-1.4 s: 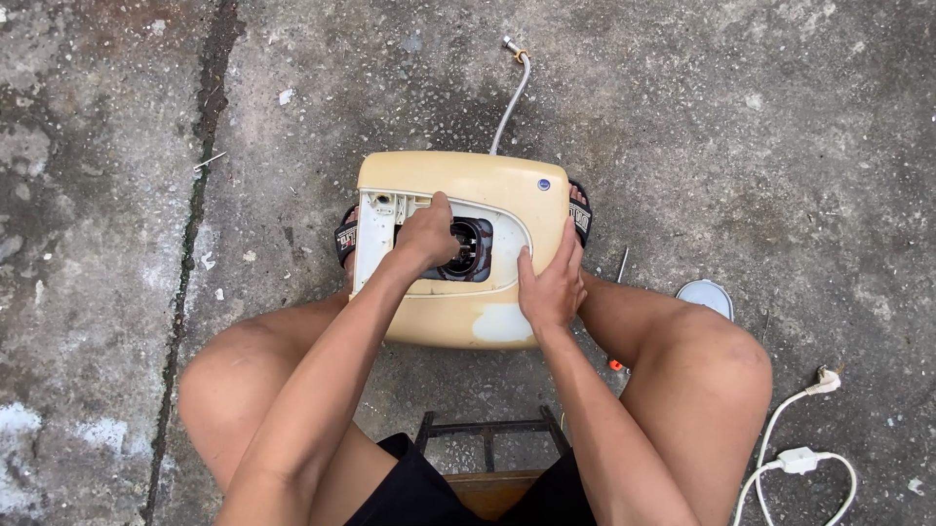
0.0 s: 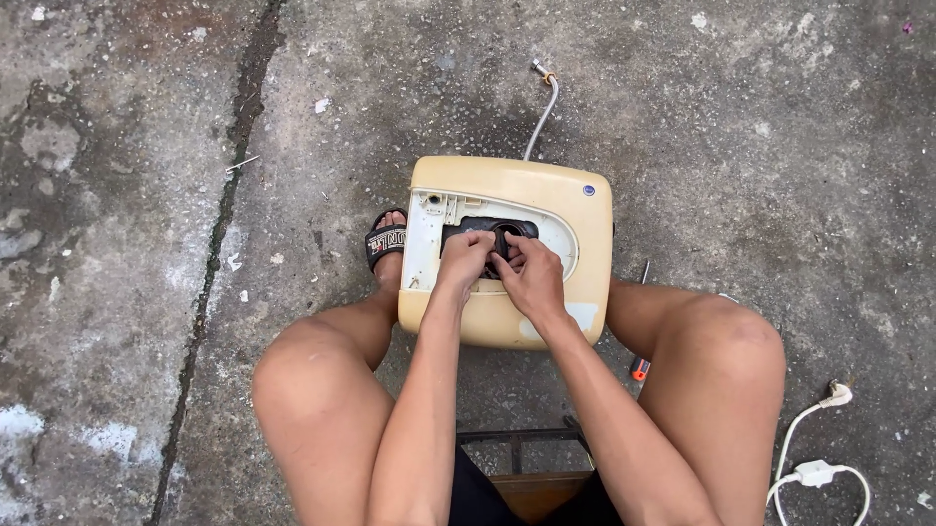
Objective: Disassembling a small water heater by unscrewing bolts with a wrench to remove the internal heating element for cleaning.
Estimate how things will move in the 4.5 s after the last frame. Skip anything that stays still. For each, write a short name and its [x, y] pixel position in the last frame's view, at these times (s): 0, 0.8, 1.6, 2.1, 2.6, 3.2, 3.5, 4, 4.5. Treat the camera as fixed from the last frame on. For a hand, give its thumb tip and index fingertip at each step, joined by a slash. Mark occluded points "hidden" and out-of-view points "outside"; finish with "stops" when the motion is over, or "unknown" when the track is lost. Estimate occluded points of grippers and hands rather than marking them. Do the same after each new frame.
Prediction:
black rubber gasket ring: [506, 245] [506, 248] [507, 247] [510, 247] [511, 246] [508, 248] [520, 252] [529, 237] [618, 182]
left hand: [489, 236]/[495, 236] [505, 247]/[500, 240] [487, 252]/[485, 247] [497, 242]/[483, 246] [503, 243]/[492, 234] [494, 242]/[479, 252] [483, 235]/[470, 237] stops
right hand: [497, 259]/[507, 236] [515, 246]/[513, 240] [526, 238]/[521, 238] [520, 246]/[529, 241] [511, 249]/[522, 250] [513, 239]/[513, 254] [532, 253]/[525, 267] [546, 224]/[539, 230] [650, 169]/[638, 156]

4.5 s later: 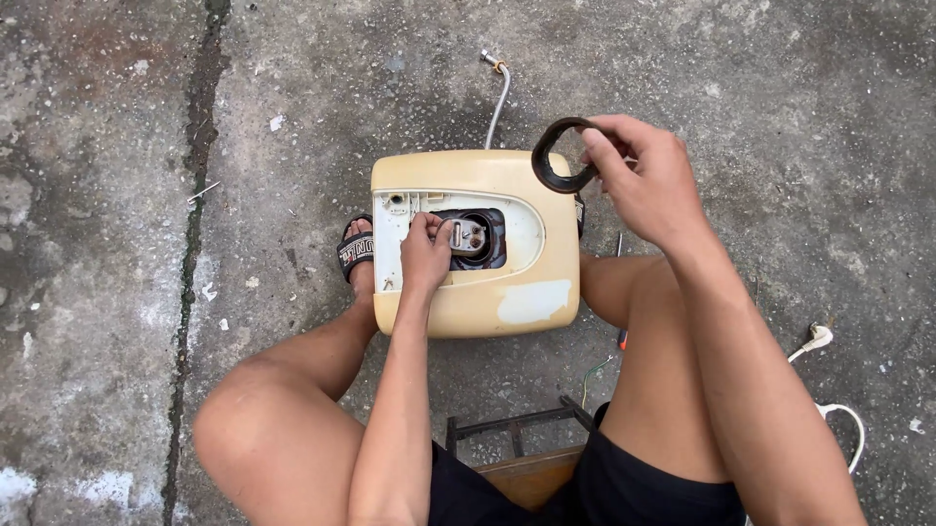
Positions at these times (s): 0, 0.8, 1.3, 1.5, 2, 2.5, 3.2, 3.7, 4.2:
black rubber gasket ring: [566, 155] [614, 136] [605, 132] [603, 126] [594, 123] [589, 123] [532, 126] [490, 138] [533, 151]
metal heating element with oval flange: [465, 235] [497, 223] [495, 197] [483, 195] [474, 200] [469, 200] [275, 238] [191, 229] [323, 234]
left hand: [446, 225]/[442, 227] [486, 195]/[464, 175] [499, 152]/[495, 147] [475, 147]/[476, 156] [482, 142]/[479, 148] [484, 143]/[477, 148] [260, 235]/[250, 221] [165, 231]/[158, 221] [320, 290]/[313, 271]
right hand: [591, 137]/[579, 126] [629, 120]/[618, 115] [628, 113]/[617, 109] [621, 106]/[610, 102] [608, 105]/[598, 100] [579, 128]/[587, 128] [506, 164]/[509, 161] [469, 168]/[473, 169] [506, 158]/[531, 179]

